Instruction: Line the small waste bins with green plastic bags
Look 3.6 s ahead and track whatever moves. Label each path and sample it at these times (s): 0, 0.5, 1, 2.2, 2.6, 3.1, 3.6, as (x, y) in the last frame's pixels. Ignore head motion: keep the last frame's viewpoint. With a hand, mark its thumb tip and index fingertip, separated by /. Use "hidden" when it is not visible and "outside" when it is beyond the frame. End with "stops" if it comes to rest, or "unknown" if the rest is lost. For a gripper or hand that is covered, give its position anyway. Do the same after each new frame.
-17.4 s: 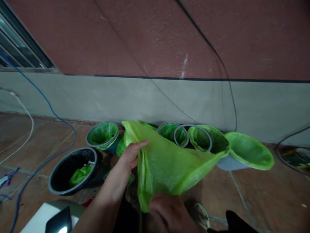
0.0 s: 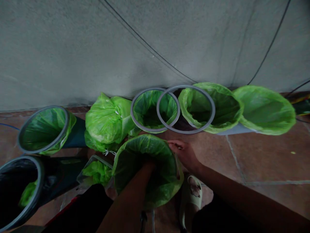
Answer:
right hand: (169, 145)/(166, 145) (168, 163)/(162, 158) (173, 147)/(171, 155) (174, 148)/(173, 150) (174, 150)/(175, 154) (171, 161)/(170, 154) (174, 156)/(172, 151)

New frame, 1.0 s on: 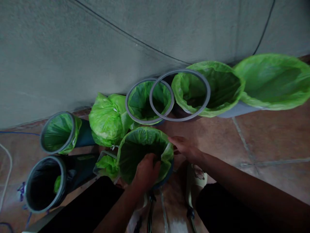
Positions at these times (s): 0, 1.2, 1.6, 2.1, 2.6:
left hand: (158, 162)/(158, 160) (164, 177)/(161, 173) (169, 160)/(167, 154) (171, 164)/(168, 160) (171, 164)/(173, 165)
right hand: (167, 137)/(166, 144) (168, 136)/(169, 139) (169, 138)/(170, 142) (168, 149)/(167, 143) (170, 145)/(168, 140)

